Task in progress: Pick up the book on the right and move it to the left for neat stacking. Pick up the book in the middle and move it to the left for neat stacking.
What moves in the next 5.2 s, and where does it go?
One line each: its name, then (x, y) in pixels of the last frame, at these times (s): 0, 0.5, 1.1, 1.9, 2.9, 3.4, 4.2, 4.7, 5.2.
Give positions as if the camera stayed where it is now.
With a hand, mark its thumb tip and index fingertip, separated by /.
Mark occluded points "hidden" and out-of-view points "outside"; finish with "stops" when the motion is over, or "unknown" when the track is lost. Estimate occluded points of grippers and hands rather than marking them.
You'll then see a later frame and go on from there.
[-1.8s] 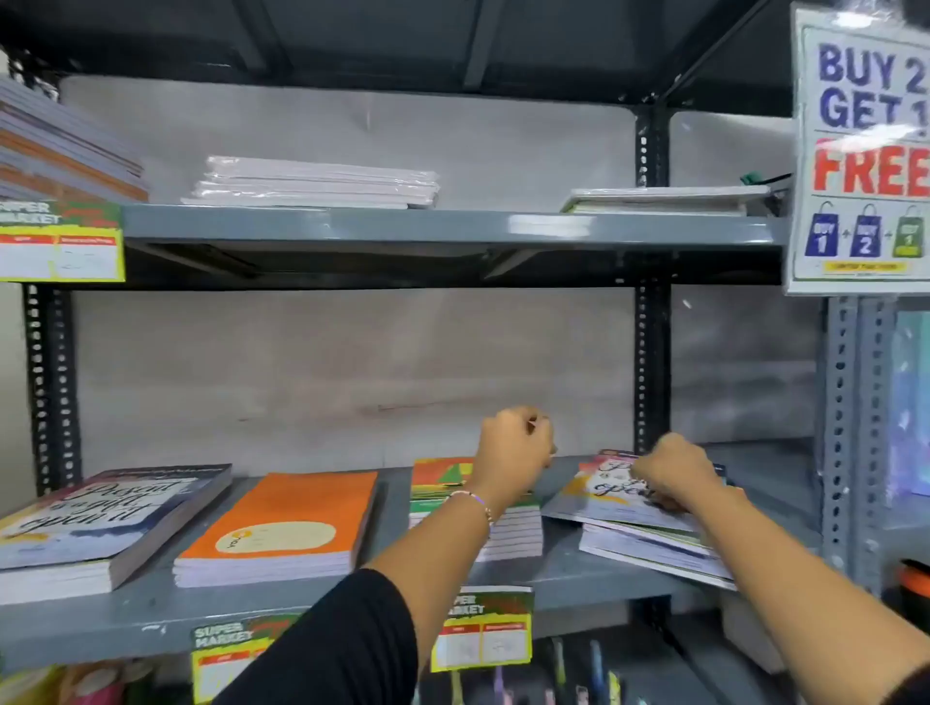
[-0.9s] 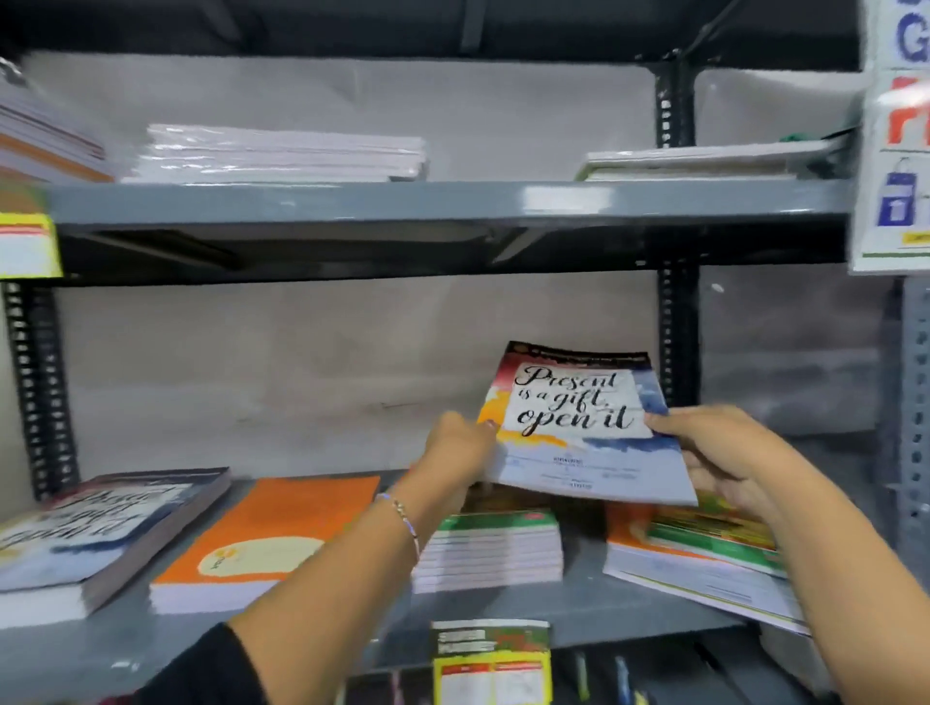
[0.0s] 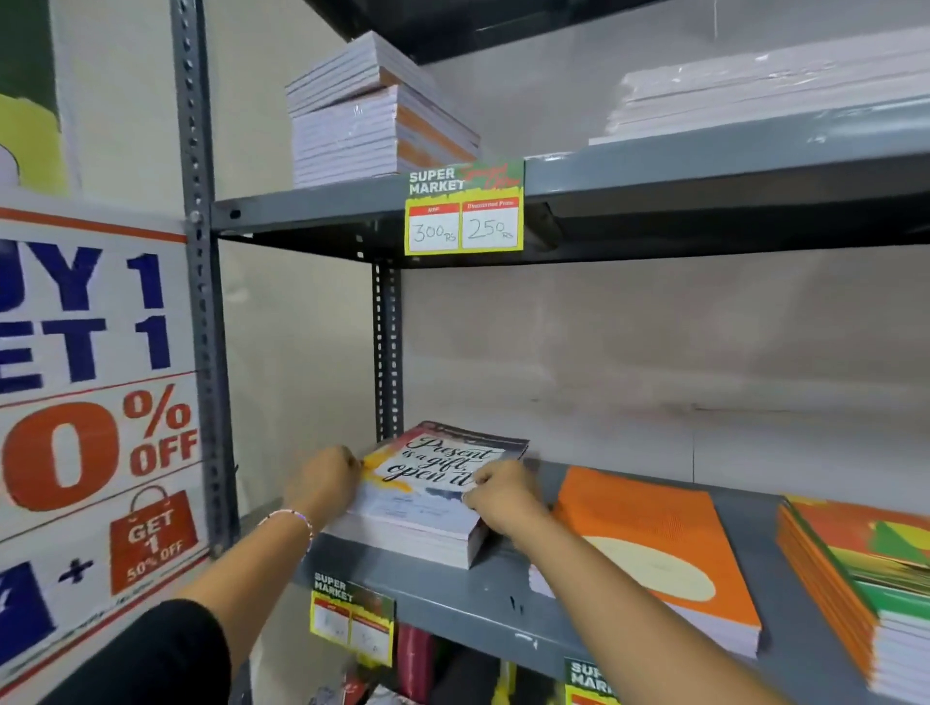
"Present is a gift" notebook: (433, 468) (468, 476) stops
orange notebook: outside outside outside outside outside outside (627, 525) (627, 534) (627, 534)
left hand: (347, 468)/(346, 484) (711, 436)/(735, 439) outside outside/(902, 504) outside outside (566, 522)/(560, 501) outside outside
right hand: (472, 494)/(476, 488) (912, 482)/(914, 508) outside outside outside outside (722, 554)/(695, 548) outside outside

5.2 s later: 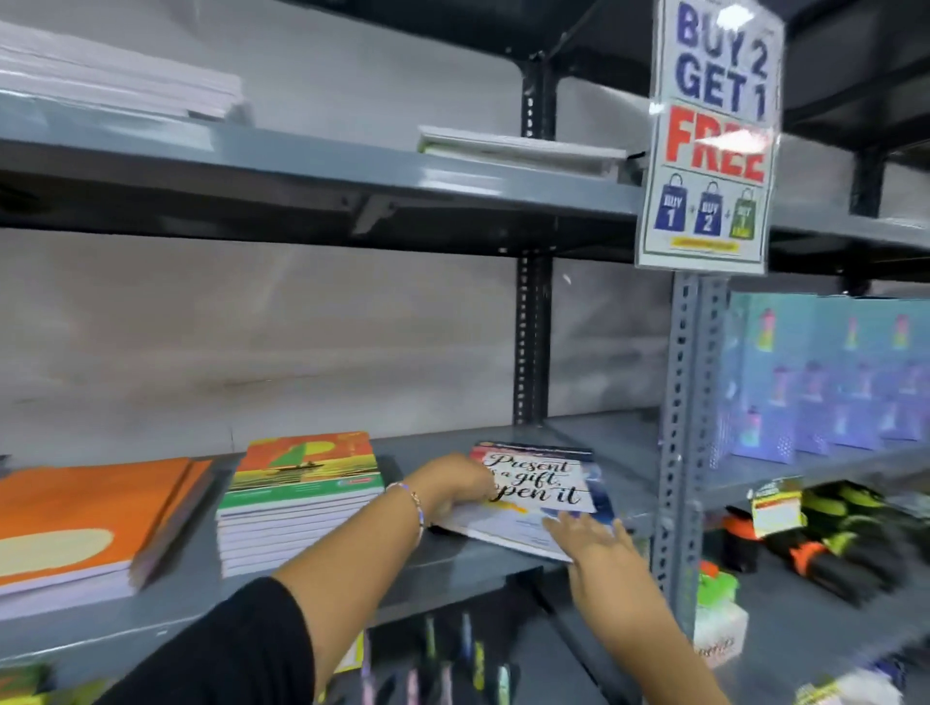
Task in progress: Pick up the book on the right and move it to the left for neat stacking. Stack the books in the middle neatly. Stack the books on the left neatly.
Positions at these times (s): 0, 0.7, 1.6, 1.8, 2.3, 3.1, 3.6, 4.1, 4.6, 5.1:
sailboat cover notebook: (302, 467) (302, 467) (302, 467) (302, 467) (302, 467) (313, 464) (319, 465) (326, 465) (343, 461) (343, 461)
orange notebook: (73, 520) (73, 520) (73, 520) (73, 520) (73, 520) (73, 520) (73, 520) (73, 520) (73, 520) (44, 525)
"Present is a gift" notebook: (535, 491) (389, 384) outside outside stops
left hand: (495, 492)/(492, 496) (303, 420)/(315, 414) outside outside (211, 470)/(238, 464) (229, 476)/(249, 460) (258, 518)/(251, 468) (258, 518)/(253, 488) (203, 549)/(181, 485) outside
right hand: (582, 550)/(540, 494) (490, 366)/(447, 385) outside outside (390, 443)/(375, 447) (353, 460)/(341, 445) (333, 522)/(335, 468) (335, 521)/(337, 479) (346, 489)/(353, 438) (67, 588)/(97, 535)

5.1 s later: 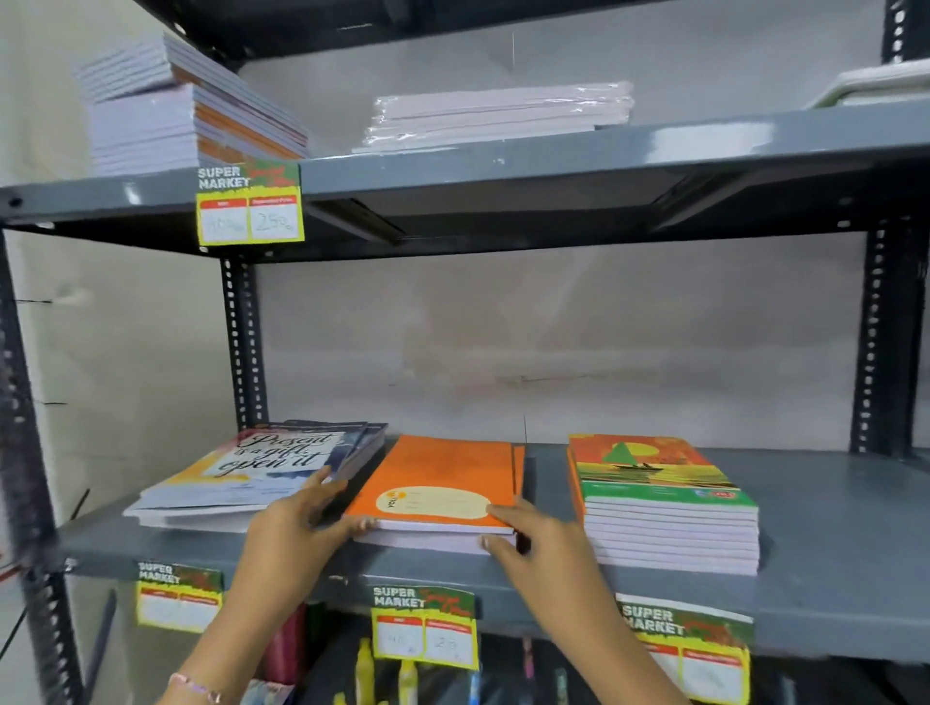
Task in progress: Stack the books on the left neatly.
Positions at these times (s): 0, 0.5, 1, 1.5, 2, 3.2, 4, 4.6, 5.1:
left hand: (372, 522)/(349, 482) (368, 510)/(366, 490) (369, 517)/(358, 491) (372, 514)/(360, 488) (368, 513)/(357, 490) (130, 487)/(135, 477) (153, 489)/(158, 479) (150, 491)/(156, 478) (153, 506)/(154, 480)
right hand: (479, 537)/(486, 498) (481, 529)/(484, 503) (485, 527)/(491, 502) (484, 529)/(491, 503) (484, 530)/(490, 506) (267, 495)/(262, 485) (269, 496)/(274, 479) (270, 493)/(275, 484) (261, 501)/(297, 460)

